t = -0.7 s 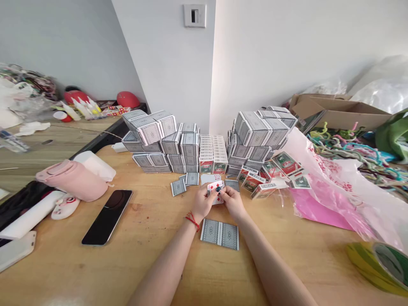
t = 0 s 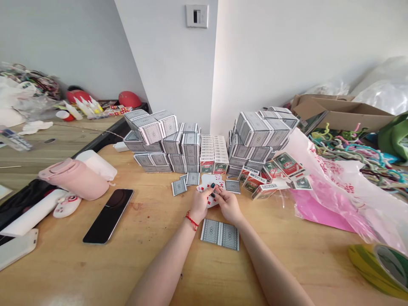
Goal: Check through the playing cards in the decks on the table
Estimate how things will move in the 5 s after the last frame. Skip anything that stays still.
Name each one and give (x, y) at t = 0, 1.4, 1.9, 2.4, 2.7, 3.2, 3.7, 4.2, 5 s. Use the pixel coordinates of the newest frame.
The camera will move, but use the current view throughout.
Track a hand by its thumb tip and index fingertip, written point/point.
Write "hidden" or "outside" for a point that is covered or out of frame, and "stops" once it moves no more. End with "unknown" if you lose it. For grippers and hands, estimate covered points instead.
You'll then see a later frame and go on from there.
small bunch of red-diamond playing cards: (210, 190) (216, 194) (217, 196) (217, 196) (216, 196) (216, 197) (217, 196) (219, 196) (219, 199)
right hand: (214, 194)/(209, 190) (220, 190)/(221, 189) (223, 188)/(223, 191) (222, 189)/(223, 191) (220, 191)/(221, 190) (221, 192)/(221, 189) (223, 191)/(221, 187) (225, 191)/(224, 187) (223, 193)/(223, 191)

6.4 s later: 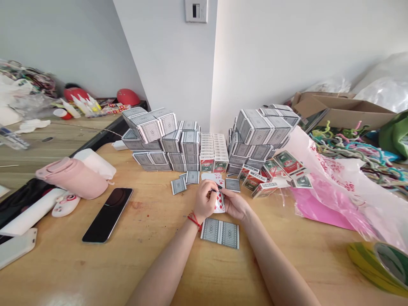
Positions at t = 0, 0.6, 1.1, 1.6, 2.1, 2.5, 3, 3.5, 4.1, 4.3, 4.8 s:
small bunch of red-diamond playing cards: (219, 201) (217, 199) (214, 194) (214, 193) (213, 192) (214, 195) stops
left hand: (214, 193)/(218, 194) (214, 189)/(216, 188) (213, 187)/(215, 185) (213, 187)/(217, 187) (216, 188)/(216, 190) (214, 186)/(214, 192) (216, 187)/(216, 192) (215, 187)/(215, 193) (212, 185)/(212, 195) (212, 186)/(213, 193) (213, 188)/(214, 191)
right hand: (220, 190)/(216, 189) (222, 192)/(220, 190) (219, 193)/(216, 193) (217, 192)/(217, 193) (217, 192)/(216, 195) (217, 193)/(217, 197) (218, 191)/(212, 198) (217, 191)/(220, 202) stops

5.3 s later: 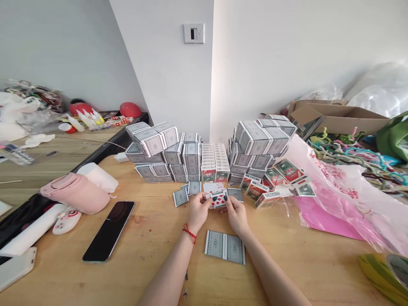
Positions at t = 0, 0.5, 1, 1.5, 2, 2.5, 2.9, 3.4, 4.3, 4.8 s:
small bunch of red-diamond playing cards: (217, 200) (216, 204) (216, 213) (219, 202) (216, 206) (215, 206) (214, 208) (216, 208) (216, 205) (215, 203)
right hand: (226, 199)/(221, 204) (223, 200)/(222, 204) (218, 205)/(216, 205) (226, 199)/(225, 199) (221, 201)/(221, 201) stops

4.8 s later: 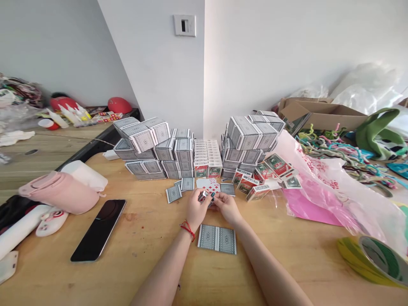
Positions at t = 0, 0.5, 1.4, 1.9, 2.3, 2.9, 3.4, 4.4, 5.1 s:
small bunch of red-diamond playing cards: (208, 198) (208, 200) (208, 202) (209, 206) (209, 207) (208, 203) (213, 200) (215, 203) (217, 205)
left hand: (210, 196)/(208, 195) (209, 195)/(208, 197) (204, 192)/(207, 198) (210, 195)/(212, 201) (209, 194)/(211, 200) (208, 194)/(209, 196) (209, 194)/(210, 198) (213, 197)/(212, 204) (213, 197)/(209, 207)

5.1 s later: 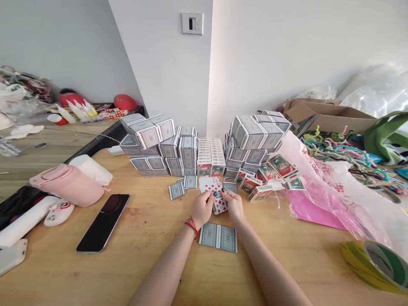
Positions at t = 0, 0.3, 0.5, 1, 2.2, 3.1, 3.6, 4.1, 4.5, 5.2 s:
small bunch of red-diamond playing cards: (219, 203) (217, 202) (216, 201) (214, 192) (216, 196) (222, 192) (220, 192) (222, 195) stops
left hand: (215, 195)/(211, 205) (215, 195)/(211, 204) (212, 193)/(210, 202) (213, 194)/(211, 188) (208, 191)/(211, 189) (201, 189)/(199, 182) (216, 197)/(214, 191) (220, 199)/(222, 186) (214, 195)/(218, 193) (223, 207)/(223, 190)
right hand: (221, 191)/(224, 200) (221, 191)/(224, 201) (218, 192)/(218, 200) (218, 192)/(216, 188) (221, 190)/(216, 190) (228, 186)/(223, 185) (230, 186)/(229, 186) stops

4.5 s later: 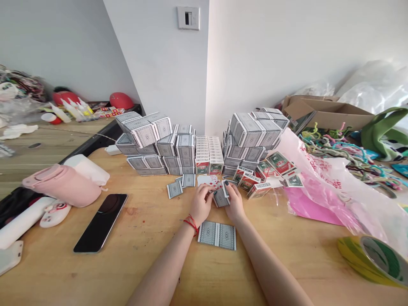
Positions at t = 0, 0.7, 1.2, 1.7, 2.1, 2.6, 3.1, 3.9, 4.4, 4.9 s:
left hand: (213, 193)/(216, 191) (221, 205)/(221, 188) (218, 202)/(218, 182) stops
right hand: (227, 185)/(226, 185) (229, 184)/(227, 185) (224, 186)/(223, 186) (223, 186)/(222, 186) stops

